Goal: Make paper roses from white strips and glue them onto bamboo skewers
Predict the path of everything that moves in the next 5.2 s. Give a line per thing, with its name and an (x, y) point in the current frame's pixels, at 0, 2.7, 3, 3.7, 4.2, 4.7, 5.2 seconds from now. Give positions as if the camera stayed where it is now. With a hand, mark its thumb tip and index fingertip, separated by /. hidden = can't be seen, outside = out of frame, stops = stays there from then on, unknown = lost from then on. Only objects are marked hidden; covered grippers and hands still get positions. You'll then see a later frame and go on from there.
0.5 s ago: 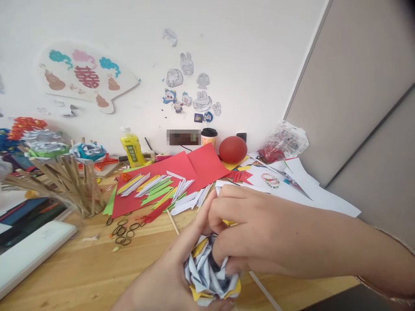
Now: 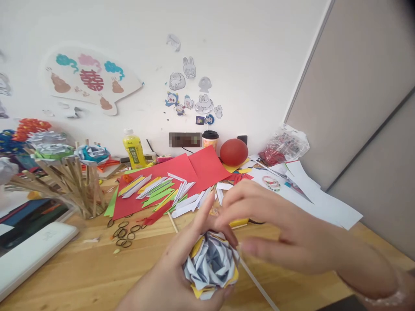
white and yellow paper rose: (211, 264) (206, 236) (198, 223) (197, 211) (193, 213) (197, 216) (198, 223)
left hand: (225, 284)/(210, 196) (233, 304)/(198, 184) (217, 239)/(198, 178) (204, 218)/(199, 180) (193, 222)/(196, 179) (210, 242)/(209, 189) (217, 257)/(208, 187)
right hand: (237, 243)/(216, 233) (199, 244)/(191, 245) (204, 232)/(194, 227) (205, 220)/(202, 235) (205, 223)/(211, 236) (209, 220)/(210, 233) (205, 234)/(197, 223)

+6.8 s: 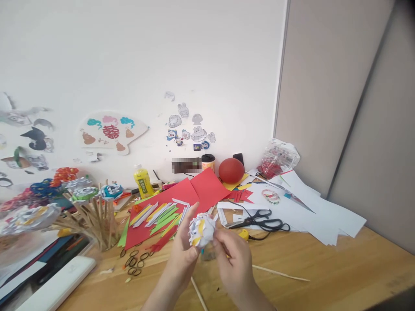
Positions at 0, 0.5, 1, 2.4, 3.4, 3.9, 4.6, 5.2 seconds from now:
white and yellow paper rose: (202, 231) (206, 233) (209, 254) (219, 252) (220, 255) (210, 243) (193, 229) (203, 208)
left hand: (195, 249)/(198, 206) (214, 236)/(211, 221) (216, 266)/(218, 242) (226, 276)/(221, 225) (218, 264)/(233, 245) (230, 258)/(208, 209) (207, 230)/(202, 201) (197, 204)/(208, 206)
right hand: (214, 238)/(206, 243) (224, 236)/(221, 247) (219, 241)/(225, 253) (233, 241)/(236, 258) (233, 253)/(245, 264) (211, 247)/(205, 244) (205, 246)/(203, 255) (212, 224)/(206, 230)

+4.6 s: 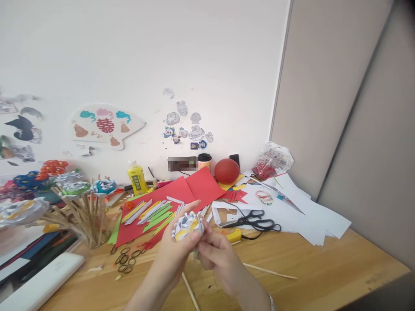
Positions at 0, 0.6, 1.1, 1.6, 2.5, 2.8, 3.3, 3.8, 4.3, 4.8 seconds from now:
white and yellow paper rose: (187, 227) (198, 206) (197, 218) (202, 233) (207, 236) (202, 228) (203, 229) (196, 221) (199, 226) (191, 221)
left hand: (202, 229)/(198, 200) (193, 202)/(204, 204) (209, 227)/(201, 190) (219, 242)/(202, 199) (221, 248)/(195, 198) (217, 241)/(205, 200) (213, 220)/(210, 225) (196, 207)/(205, 219) (204, 213)/(205, 224) (193, 208)/(198, 218)
right hand: (198, 244)/(196, 253) (206, 222)/(200, 229) (205, 228)/(201, 229) (207, 244)/(200, 227) (210, 243)/(201, 239) (213, 232)/(207, 238) (223, 232)/(217, 229) (233, 232)/(234, 249) (207, 219)/(210, 233) (265, 197)/(265, 207)

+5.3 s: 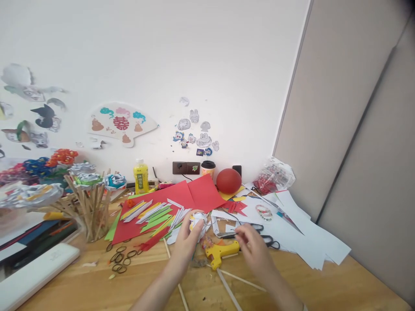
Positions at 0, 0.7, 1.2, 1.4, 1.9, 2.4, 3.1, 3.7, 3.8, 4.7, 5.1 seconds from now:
white and yellow paper rose: (198, 225) (204, 230) (204, 230) (195, 221) (190, 216) (191, 214) (197, 218) (197, 218) (197, 217) (198, 220) (193, 218)
black scissors: (258, 235) (258, 235) (258, 235) (258, 235) (246, 234) (255, 211) (223, 239) (218, 238) (218, 237) (218, 235) (239, 214)
thin metal wire: hidden hidden (221, 220) (221, 212) (216, 203) (218, 193) (224, 198) (223, 197) (223, 197) (223, 198) hidden
left hand: (203, 218)/(202, 216) (213, 224)/(213, 223) (212, 228)/(209, 216) (203, 217)/(199, 211) (194, 215)/(194, 208) (199, 216)/(191, 205) (203, 219)/(198, 208) (204, 219)/(199, 209) (204, 219)/(199, 209) (205, 221)/(201, 210) (190, 214)/(197, 206)
right hand: (238, 235)/(236, 241) (221, 232)/(218, 241) (229, 223)/(227, 233) (243, 240)/(240, 251) (250, 232)/(251, 229) (275, 216)/(261, 206) (214, 248)/(211, 228) (213, 243)/(206, 229) (214, 243)/(206, 228) (210, 241)/(209, 239) (239, 223)/(239, 218)

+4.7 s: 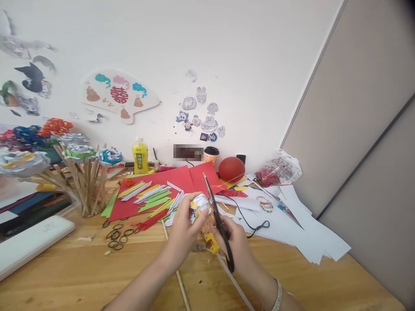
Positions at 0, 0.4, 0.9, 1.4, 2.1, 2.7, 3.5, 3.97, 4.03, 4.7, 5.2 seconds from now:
white and yellow paper rose: (200, 206) (195, 203) (200, 215) (208, 221) (211, 226) (198, 216) (187, 220) (182, 221) (182, 221) (184, 221) (194, 227)
black scissors: (219, 223) (240, 203) (245, 206) (257, 217) stops
thin metal wire: (228, 186) hidden hidden hidden hidden (266, 191) hidden hidden hidden hidden hidden
left hand: (207, 207)/(203, 196) (192, 199)/(200, 191) (196, 207)/(209, 201) (207, 218)/(214, 207) (207, 218)/(216, 204) (196, 205)/(211, 202) (207, 226)/(208, 228) (211, 260)/(210, 274) (205, 253)/(204, 267) (189, 224)/(192, 211) (187, 220)/(199, 225)
right hand: (211, 228)/(209, 226) (240, 212)/(240, 207) (243, 208)/(239, 206) (212, 224)/(211, 207) (226, 219)/(221, 229) (274, 198)/(277, 207) (220, 226)/(220, 237) (211, 261)/(210, 275) (211, 257)/(210, 270) (215, 220)/(211, 225) (204, 232)/(205, 230)

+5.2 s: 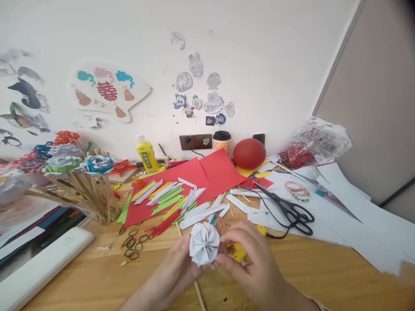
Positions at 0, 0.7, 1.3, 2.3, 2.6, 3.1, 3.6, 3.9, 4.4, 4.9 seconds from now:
left hand: (193, 235)/(211, 237) (198, 243)/(214, 238) (191, 229)/(209, 225) (210, 249)/(209, 229) (208, 254)/(210, 232) (205, 256)/(211, 237) (206, 255)/(211, 236) (208, 257)/(209, 227) (210, 266)/(206, 229) (209, 259)/(205, 227)
right hand: (217, 253)/(220, 248) (218, 261)/(221, 243) (219, 255)/(215, 238) (217, 260)/(211, 237) (216, 261)/(209, 240) (216, 261)/(209, 241) (215, 260)/(209, 239) (216, 254)/(211, 233) (217, 253)/(213, 236) (224, 243)/(219, 246)

